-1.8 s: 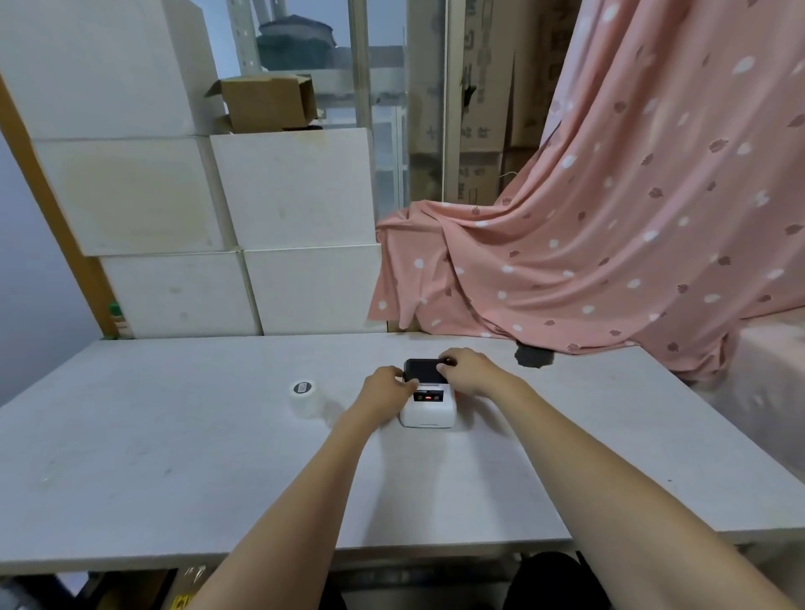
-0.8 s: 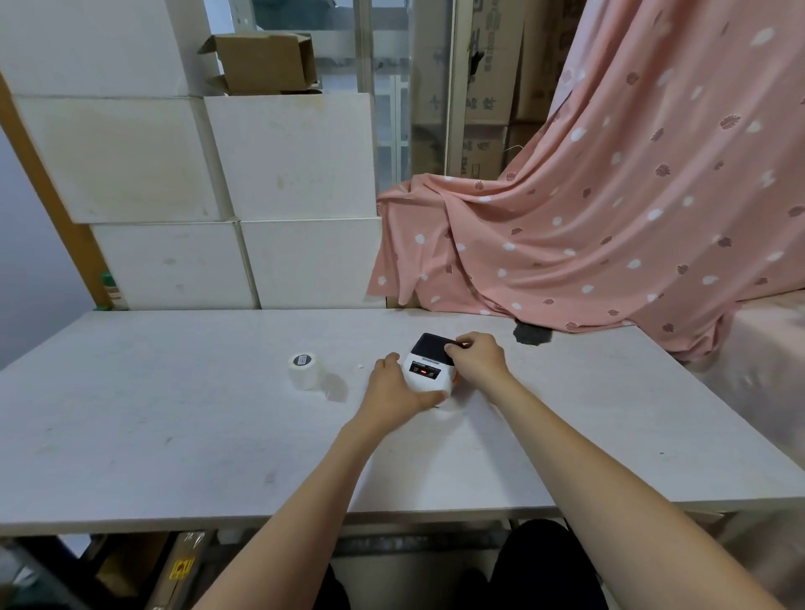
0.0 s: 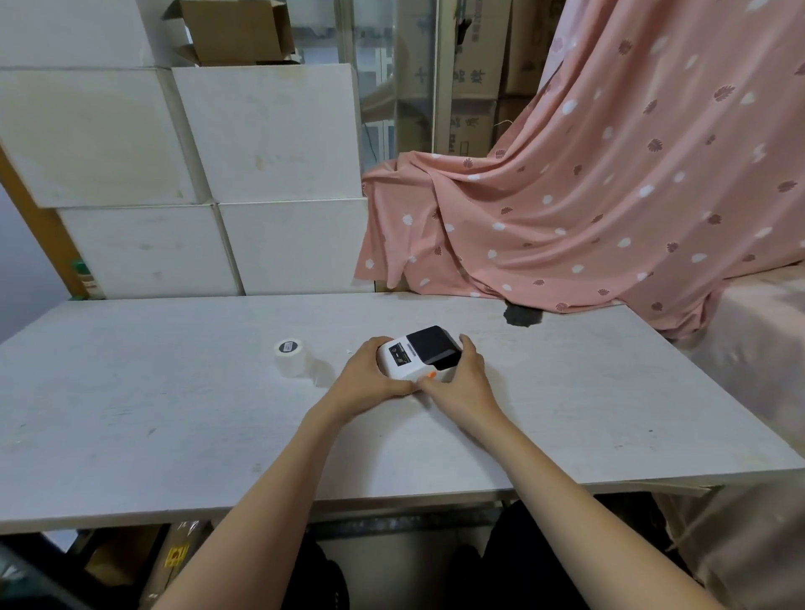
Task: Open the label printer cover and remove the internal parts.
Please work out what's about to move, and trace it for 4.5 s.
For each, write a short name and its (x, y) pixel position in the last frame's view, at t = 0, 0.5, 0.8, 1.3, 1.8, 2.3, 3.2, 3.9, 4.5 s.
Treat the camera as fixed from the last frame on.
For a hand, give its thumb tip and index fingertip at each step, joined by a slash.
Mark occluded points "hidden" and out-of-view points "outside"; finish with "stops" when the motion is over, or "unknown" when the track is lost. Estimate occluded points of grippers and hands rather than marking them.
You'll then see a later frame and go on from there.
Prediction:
white label printer with black lid: (421, 357) (420, 356) (419, 358) (419, 368) (424, 368) (429, 369) (462, 377) (461, 385) (462, 384)
left hand: (420, 384)/(399, 346) (410, 393)/(397, 350) (408, 395)/(397, 349) (420, 401)/(402, 357) (420, 400)/(400, 357) (438, 404)/(385, 353) (472, 418)/(444, 362) (476, 424)/(441, 365) (476, 416)/(442, 367)
right hand: (421, 377)/(462, 334) (421, 381)/(481, 329) (419, 384)/(470, 328) (445, 390)/(421, 345) (459, 359)/(442, 320) (466, 336)/(460, 337) (481, 345)/(487, 363) (454, 368)/(453, 377) (457, 364)/(446, 371)

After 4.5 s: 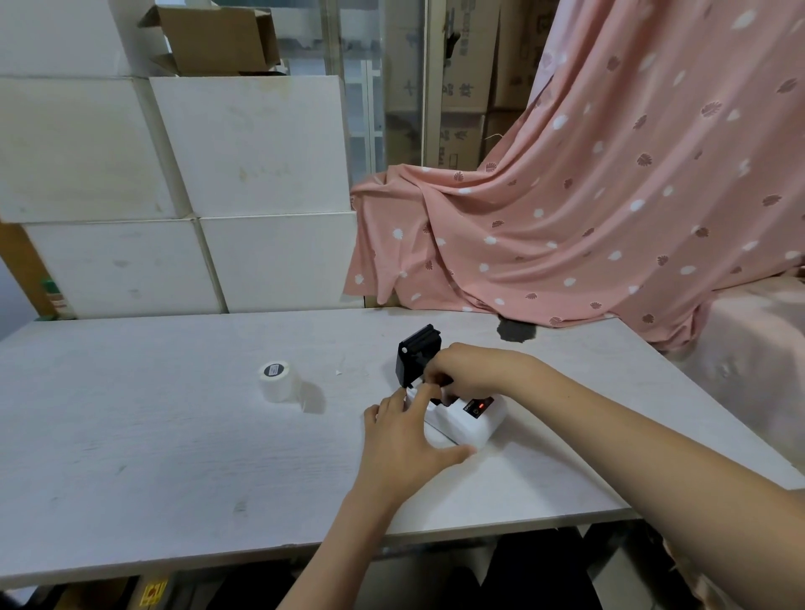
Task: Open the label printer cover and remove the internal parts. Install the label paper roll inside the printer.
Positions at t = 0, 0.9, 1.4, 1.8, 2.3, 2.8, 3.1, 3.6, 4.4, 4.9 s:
white label printer with black lid: (460, 411) (445, 395) (438, 397) (426, 386) (419, 386) stops
white label paper roll: (277, 381) (277, 381) (277, 381) (277, 381) (277, 381) (266, 376) (269, 376) (263, 351) (392, 342) (402, 343)
left hand: (474, 443)/(438, 390) (465, 437)/(429, 394) (461, 432)/(424, 384) (431, 430)/(408, 384) (297, 408)/(301, 391) (280, 402)/(273, 358) (286, 399)/(286, 365) (283, 366)/(273, 340) (390, 335)/(399, 343) (399, 336)/(401, 336)
right hand: (453, 385)/(442, 394) (501, 379)/(516, 385) (437, 425)/(465, 367) (428, 418)/(445, 368) (409, 333)/(406, 283) (275, 371)/(284, 361) (274, 384)/(286, 369) (258, 343)/(278, 344) (387, 339)/(382, 319) (421, 350)/(405, 328)

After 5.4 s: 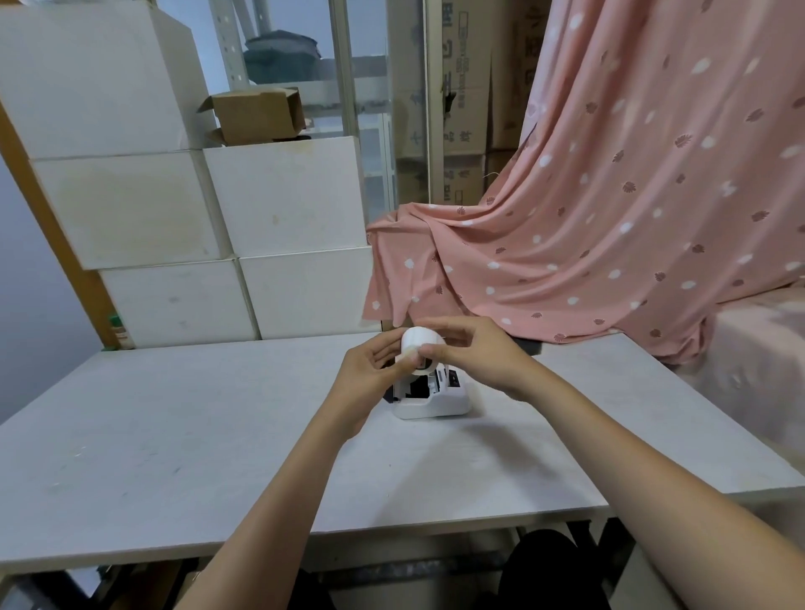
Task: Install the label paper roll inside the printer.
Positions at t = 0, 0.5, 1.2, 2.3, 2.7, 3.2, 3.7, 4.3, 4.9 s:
white label paper roll: (421, 347) (420, 353) (434, 343) (421, 378) (418, 383) (415, 385) (416, 382) (413, 382) (423, 379)
left hand: (421, 355)/(420, 330) (423, 359)/(418, 337) (415, 356)/(406, 345) (420, 404)/(422, 391) (419, 406)/(421, 394) (418, 404)/(414, 392) (411, 400)/(411, 399) (428, 417)/(421, 381) (439, 425)/(442, 386)
right hand: (420, 349)/(414, 327) (422, 359)/(412, 321) (435, 344)/(426, 324) (423, 377)/(408, 358) (422, 390)/(404, 373) (419, 390)/(401, 374) (431, 379)/(408, 354) (405, 355)/(430, 356) (452, 367)/(456, 363)

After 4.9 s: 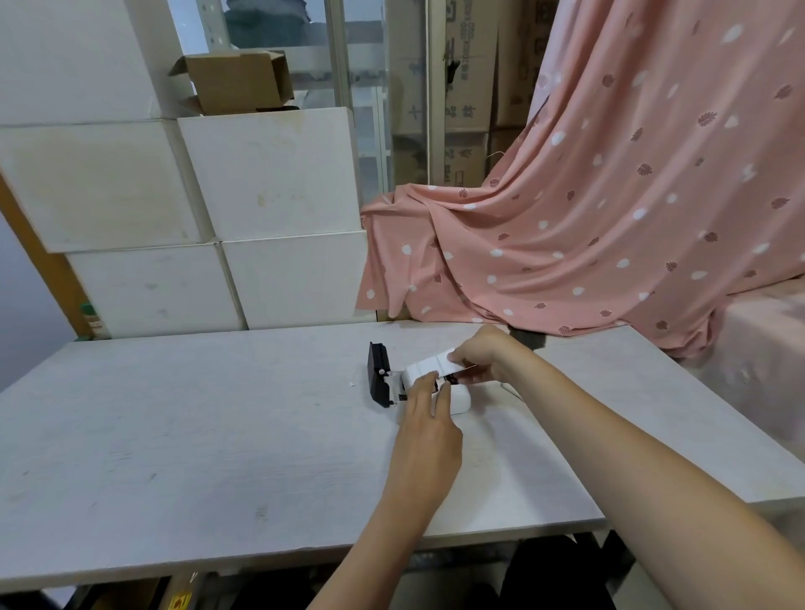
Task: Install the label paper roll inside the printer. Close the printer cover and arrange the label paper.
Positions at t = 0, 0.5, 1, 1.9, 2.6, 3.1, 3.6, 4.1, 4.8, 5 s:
white label paper roll: (423, 376) (423, 371) (421, 373) (423, 373) (423, 373) (423, 371) (421, 381) (447, 370) (459, 361) (458, 359)
left hand: (439, 427)/(443, 384) (446, 415)/(440, 384) (448, 418)/(449, 385) (449, 426)/(451, 388) (453, 415)/(452, 387) (446, 413)/(464, 383) (389, 380)/(366, 341) (419, 381)/(417, 343) (431, 392)/(429, 373) (433, 388)/(428, 364)
right hand: (454, 362)/(457, 358) (471, 365)/(471, 367) (485, 369)/(484, 370) (486, 372)/(479, 370) (476, 378)/(478, 376) (457, 368)/(473, 373) (471, 373)/(478, 369) (472, 369)/(476, 365) (461, 366)/(465, 370) (459, 364)/(462, 369)

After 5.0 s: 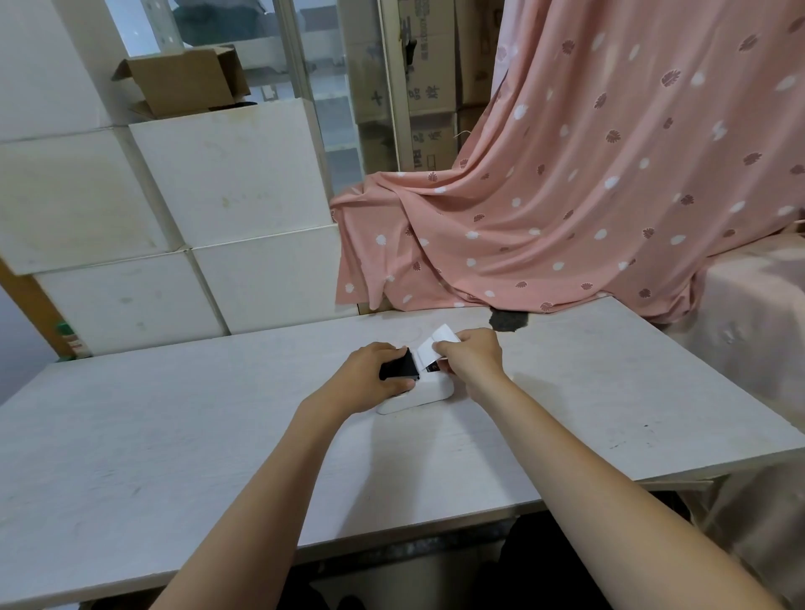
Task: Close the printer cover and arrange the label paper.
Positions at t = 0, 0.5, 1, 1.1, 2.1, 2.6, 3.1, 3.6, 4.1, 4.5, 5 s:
white label printer with black lid: (415, 382) (417, 382) (417, 383) (418, 383) (415, 379) (402, 382) (389, 381) stops
left hand: (412, 377)/(407, 354) (412, 368)/(409, 360) (413, 368)/(406, 356) (413, 369)/(406, 355) (421, 391)/(405, 354) (384, 398)/(396, 356) (367, 383)/(377, 372) (376, 381)/(387, 377) (373, 384)/(376, 376) stops
right hand: (437, 351)/(442, 356) (436, 350)/(441, 351) (442, 349)/(453, 352) (443, 349)/(457, 351) (455, 345)/(442, 353) (463, 377)/(431, 370) (418, 374)/(416, 381) (406, 379)/(397, 375) (398, 378)/(408, 367) (394, 374)/(410, 363) (402, 378)/(409, 363)

